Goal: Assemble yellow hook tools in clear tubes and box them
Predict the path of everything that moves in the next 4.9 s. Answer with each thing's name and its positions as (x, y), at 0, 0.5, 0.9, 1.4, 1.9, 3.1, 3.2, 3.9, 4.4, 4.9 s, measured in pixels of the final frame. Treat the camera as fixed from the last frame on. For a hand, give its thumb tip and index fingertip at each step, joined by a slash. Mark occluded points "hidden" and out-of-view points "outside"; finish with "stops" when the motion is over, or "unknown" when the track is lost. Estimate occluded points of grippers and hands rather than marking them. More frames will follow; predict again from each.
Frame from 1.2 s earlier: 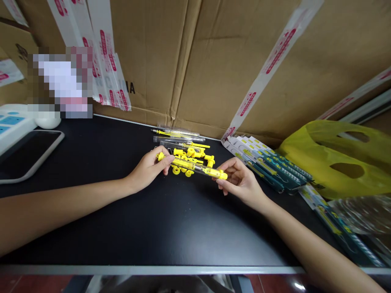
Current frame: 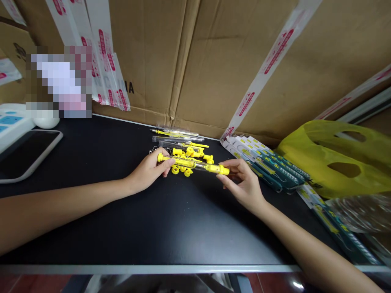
yellow hook tool in clear tube: (193, 164) (193, 164) (193, 166) (193, 165) (192, 165) (192, 165) (192, 166) (170, 208) stops
left hand: (175, 159)/(169, 164) (175, 160)/(169, 164) (174, 159)/(168, 164) (175, 160)/(169, 163) (174, 160)/(168, 163) (175, 160)/(167, 164) (175, 160)/(167, 163) (193, 198)/(190, 194) (190, 199)/(187, 194) (189, 199)/(186, 195)
right hand: (218, 176)/(221, 168) (218, 176)/(221, 169) (218, 178)/(223, 171) (218, 177)/(220, 170) (217, 179)/(220, 172) (217, 178)/(221, 172) (218, 178)/(222, 172) (200, 190)/(197, 180) (156, 157)/(157, 155) (158, 163)/(155, 160)

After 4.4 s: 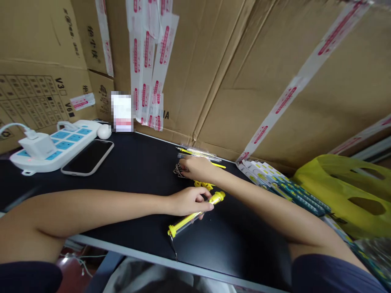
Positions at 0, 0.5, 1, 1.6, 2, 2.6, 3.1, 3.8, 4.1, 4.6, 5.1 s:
yellow hook tool in clear tube: (196, 215) (196, 215) (195, 213) (192, 208) (193, 211) (192, 216) (190, 217) (193, 213) stops
metal wire loop handle: hidden hidden hidden (221, 195) (223, 201) (220, 204) (219, 207) (228, 192) stops
left hand: (215, 208)/(212, 204) (214, 208)/(211, 205) (212, 206)/(209, 203) (211, 190)/(208, 192) (217, 196)/(211, 201) (218, 203)/(209, 203) (220, 202)/(209, 205) (219, 192)/(210, 200) (218, 192)/(213, 202) (218, 190)/(215, 208) (218, 190)/(216, 212)
right hand: (184, 170)/(184, 168) (185, 174)/(183, 172) (187, 161)/(186, 162) (225, 193)/(223, 192) (224, 199)/(223, 197) (221, 201)/(218, 199) (219, 202)/(216, 203) (218, 199)/(222, 200) (218, 199)/(220, 207) stops

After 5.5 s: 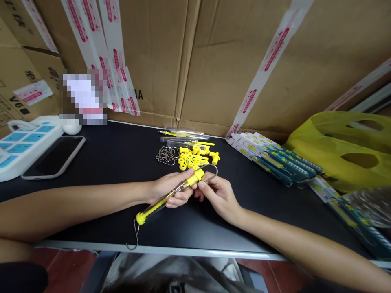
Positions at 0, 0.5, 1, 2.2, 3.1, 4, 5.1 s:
yellow hook tool in clear tube: (171, 195) (171, 195) (178, 200) (208, 169) (218, 170) (218, 167) (220, 165)
metal wire loop handle: (210, 172) (208, 170) (212, 171) (221, 159) (229, 161) (229, 159) (232, 157)
left hand: (194, 169)/(195, 190) (191, 167)/(193, 189) (197, 179)/(200, 188) (204, 185)/(207, 185) (208, 195)/(206, 200) (201, 194)/(193, 194) (199, 192)/(191, 196)
right hand: (199, 183)/(197, 191) (199, 181)/(196, 191) (217, 168)/(215, 172) (228, 150)/(220, 146) (235, 148)/(229, 146) (237, 148)/(230, 145) (240, 146)/(233, 145)

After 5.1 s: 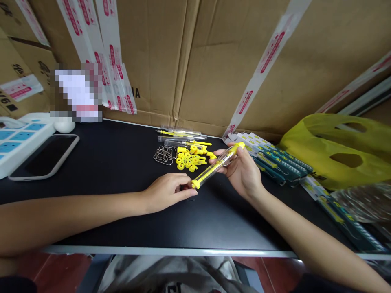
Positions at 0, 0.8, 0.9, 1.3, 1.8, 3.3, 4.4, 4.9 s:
yellow hook tool in clear tube: (218, 165) (222, 167) (221, 167) (214, 171) (219, 168) (223, 167) (236, 153) (215, 176)
metal wire loop handle: (230, 157) (231, 157) (230, 158) (225, 159) (231, 159) (237, 156) (249, 140) (225, 158)
left hand: (197, 192)/(189, 196) (195, 200)/(182, 207) (195, 199)/(181, 206) (199, 200)/(186, 201) (192, 190)/(184, 190) (195, 190)/(180, 187) (194, 190)/(180, 198) (195, 194)/(192, 169)
right hand: (238, 146)/(231, 146) (234, 143)/(233, 149) (232, 144)/(231, 151) (228, 151)/(226, 155) (232, 152)/(235, 158) (234, 153)/(229, 161) (249, 140)/(240, 147) (230, 158)/(222, 161)

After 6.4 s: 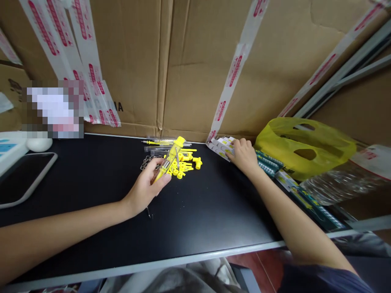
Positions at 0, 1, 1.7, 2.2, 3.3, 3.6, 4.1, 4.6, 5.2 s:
yellow hook tool in clear tube: (166, 165) (157, 180) (169, 217) (166, 197) (158, 214) (157, 223) (160, 223) (183, 188) (185, 198)
metal wire loop handle: (173, 155) (160, 178) (181, 224) (174, 193) (177, 215) (177, 224) (176, 221) hidden hidden
long teal and white box: (252, 159) (214, 185) (217, 195) (221, 205) (227, 195) (226, 198) (223, 199) (230, 188) (224, 197)
left hand: (170, 172)/(169, 166) (164, 183)/(163, 177) (167, 219)/(188, 210) (180, 203)/(178, 190) (184, 206)/(178, 216) (188, 212)/(176, 216) (188, 208)/(176, 209) (176, 185)/(172, 184) (181, 196)/(177, 193)
right hand: (228, 151)/(233, 144) (196, 191)/(194, 181) (201, 198)/(183, 184) (192, 214)/(191, 200) (197, 208)/(188, 190) (195, 218)/(186, 199) (192, 216)/(183, 198) (201, 192)/(198, 180) (193, 205)/(189, 192)

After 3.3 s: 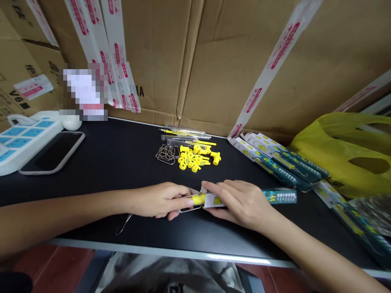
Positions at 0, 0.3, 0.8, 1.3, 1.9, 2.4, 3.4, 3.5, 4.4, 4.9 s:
yellow hook tool in clear tube: (168, 204) (167, 213) (169, 212) (198, 182) (198, 193) (208, 178) (201, 195) (200, 196) (202, 193) (203, 199)
metal wire loop handle: (188, 208) (187, 218) (186, 215) hidden hidden hidden hidden hidden hidden hidden
long teal and white box: (249, 198) (247, 201) (242, 201) (253, 191) (244, 199) (254, 195) (246, 207) (247, 208) (248, 208) (248, 212)
left hand: (197, 201)/(189, 210) (201, 208)/(186, 209) (201, 204)/(187, 202) (190, 177)/(186, 176) (194, 190)/(190, 186) (187, 187)/(188, 173) (196, 190)/(193, 194) (196, 189)/(194, 194) (201, 196)/(199, 192) (199, 200)/(201, 197)
right hand: (210, 206)/(202, 184) (207, 215)/(199, 194) (203, 213)/(196, 193) (217, 189)/(215, 176) (206, 202)/(203, 187) (215, 189)/(216, 180) (204, 205)/(201, 187) (204, 204)/(201, 186) (205, 201)/(205, 187) (206, 207)/(206, 193)

